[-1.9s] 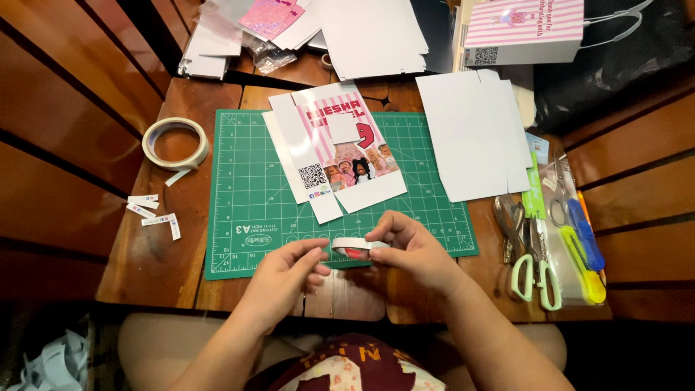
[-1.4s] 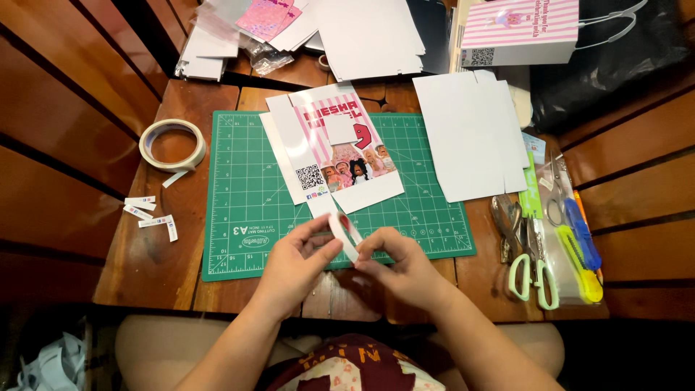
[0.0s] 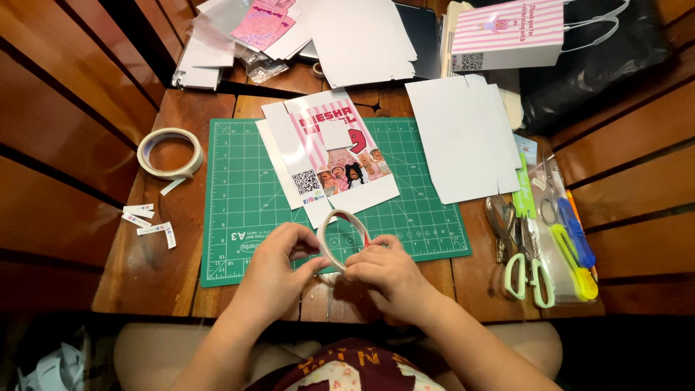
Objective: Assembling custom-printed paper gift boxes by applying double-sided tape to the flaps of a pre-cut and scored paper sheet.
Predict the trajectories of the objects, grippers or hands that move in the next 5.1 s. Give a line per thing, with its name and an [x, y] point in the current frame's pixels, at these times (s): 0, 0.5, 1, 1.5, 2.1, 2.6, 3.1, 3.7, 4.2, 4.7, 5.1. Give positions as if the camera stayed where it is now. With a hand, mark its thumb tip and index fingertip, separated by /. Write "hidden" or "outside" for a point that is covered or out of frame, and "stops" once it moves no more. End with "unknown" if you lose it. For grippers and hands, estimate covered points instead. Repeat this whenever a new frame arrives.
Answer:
narrow tape roll: [344, 240] [348, 236] [347, 236] [362, 232] [365, 228] [364, 229] [363, 228] [362, 227] [359, 227] hidden hidden
left hand: [328, 260]/[316, 251] [328, 253]/[326, 228] [333, 243]/[325, 239] [331, 231]/[324, 231] [308, 221]/[307, 218] [308, 218]/[308, 216] [310, 220]/[308, 218] [312, 223]/[309, 218] [313, 225]/[309, 217] [321, 227]/[309, 217] [329, 223]/[311, 215]
right hand: [370, 278]/[348, 280] [365, 270]/[349, 276] [349, 260]/[347, 252] [349, 229]/[349, 224] [326, 221]/[331, 218] [326, 220]/[329, 216] [324, 220]/[328, 216] [323, 221]/[328, 217] [323, 221]/[329, 215] [327, 216]/[340, 202] [338, 206]/[346, 205]

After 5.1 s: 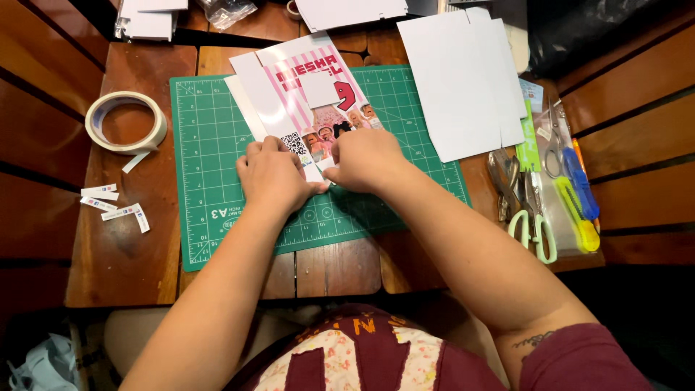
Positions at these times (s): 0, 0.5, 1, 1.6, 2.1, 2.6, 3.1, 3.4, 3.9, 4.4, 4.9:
narrow tape roll: hidden hidden hidden [312, 171] [329, 158] [333, 160] [337, 158] stops
pale green-handled scissors: [529, 215] [529, 215] [529, 215] [529, 215] [529, 215] [527, 216] [453, 248] [373, 235] [367, 226] stops
left hand: [322, 190]/[302, 183] [311, 195]/[299, 184] [319, 189]/[303, 180] [324, 197]/[316, 183] [317, 193]/[314, 182] [319, 192]/[318, 182] stops
right hand: [331, 171]/[340, 169] [332, 172]/[341, 170] [329, 175]/[338, 170] [317, 176]/[315, 175] [508, 224]/[530, 204] [517, 238]/[529, 217] [440, 258]/[457, 221] [368, 259]/[377, 223] [363, 249]/[369, 217] stops

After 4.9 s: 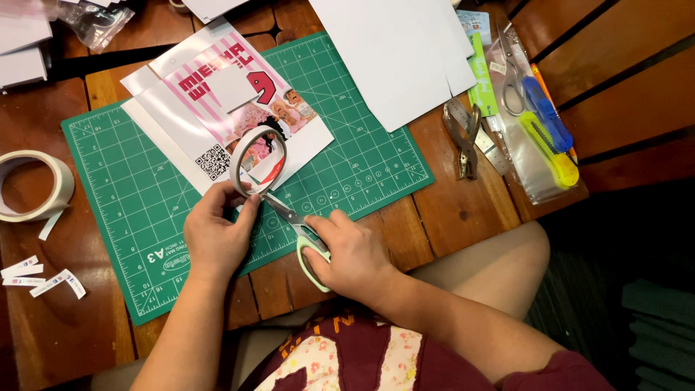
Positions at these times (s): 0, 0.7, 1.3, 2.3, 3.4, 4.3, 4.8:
narrow tape roll: [258, 161] [233, 154] [228, 150] [195, 150] [57, 259] [66, 250] [66, 250]
pale green-handled scissors: [303, 229] [377, 179] [371, 179] stops
pink-printed box sheet with white back: [226, 111] [226, 111] [226, 111] [231, 111] [239, 110] [248, 112] outside
small white square block: [231, 88] [231, 88] [231, 88] [231, 88] [231, 88] [203, 93] [190, 114]
left hand: [253, 198]/[247, 190] [227, 193]/[224, 181] [219, 188]/[216, 181] [192, 190]/[185, 179] [103, 188]/[76, 175] [213, 114]/[177, 88] [202, 136]/[161, 117]
right hand: [308, 254]/[304, 220] [375, 204]/[386, 168] [246, 238]/[244, 204] [274, 184]/[282, 164] [301, 140]/[325, 91] [301, 114]/[311, 103] outside

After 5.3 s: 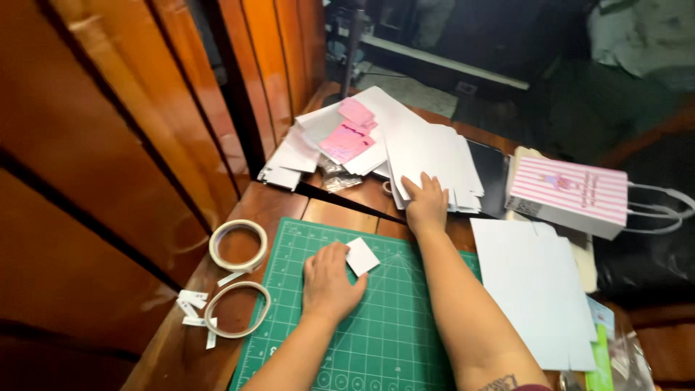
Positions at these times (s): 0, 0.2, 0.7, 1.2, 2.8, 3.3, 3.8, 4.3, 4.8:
small white square block: [361, 256] [360, 257] [360, 257] [361, 261] hidden hidden hidden [328, 337] [326, 341]
right hand: [417, 203]/[403, 178] [414, 207]/[398, 181] [407, 245]/[401, 205] [375, 377]/[386, 338] [387, 379]/[390, 353] [486, 345]/[513, 322] [489, 323]/[512, 310] [543, 339]/[561, 325] [491, 323]/[515, 303]

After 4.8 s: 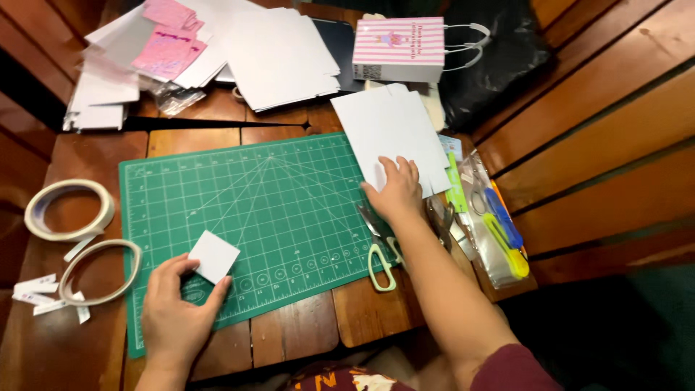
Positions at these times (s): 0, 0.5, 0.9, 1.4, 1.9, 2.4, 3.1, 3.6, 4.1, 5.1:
wide tape roll: [68, 210] [68, 210] [68, 210] [68, 210] [68, 210] [68, 210] [68, 210] [68, 210] [72, 204] [246, 222]
pink-printed box sheet with white back: [391, 142] [391, 142] [391, 142] [400, 145] [401, 128] [238, 186] [230, 195] [235, 192] [247, 192] [247, 192]
small white square block: [213, 257] [213, 255] [213, 257] [213, 257] [203, 255] [139, 220] [219, 181] stops
left hand: [224, 282]/[196, 264] [224, 281]/[194, 262] [223, 282]/[193, 262] [224, 283]/[195, 262] [217, 280]/[184, 261] [177, 242]/[113, 234] [239, 192]/[204, 184] [193, 212]/[149, 196] [80, 229]/[92, 213] [255, 237]/[230, 207]
right hand: [367, 183]/[383, 159] [436, 186]/[451, 175] [432, 185]/[449, 175] [451, 173]/[452, 171] [447, 164]/[454, 148] [301, 234]/[279, 232] [294, 241]/[275, 243] [305, 222]/[291, 227] [320, 210]/[301, 217] [258, 256]/[257, 225]

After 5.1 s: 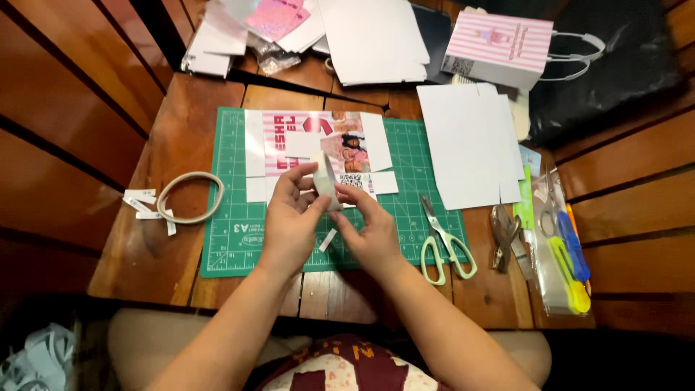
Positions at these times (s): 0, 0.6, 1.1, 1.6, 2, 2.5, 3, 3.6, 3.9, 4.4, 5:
wide tape roll: [327, 181] [405, 195] [421, 216] [392, 237] [366, 235] [382, 228] [373, 243] [328, 221] stops
small white paper strip: [327, 240] [329, 241] [250, 206] [167, 169] [162, 175] stops
left hand: [329, 198]/[314, 165] [339, 250]/[318, 235] [306, 224]/[304, 229] [169, 167]/[162, 172] [344, 226]/[346, 212] [347, 242]/[346, 242] [260, 203]/[268, 198] stops
right hand: [330, 216]/[336, 187] [384, 222]/[397, 204] [408, 243]/[415, 226] [392, 262]/[386, 239] [364, 261]/[354, 240] [374, 244]/[378, 226] [335, 235]/[346, 234] [291, 209]/[299, 206] [287, 205]/[294, 203] stops

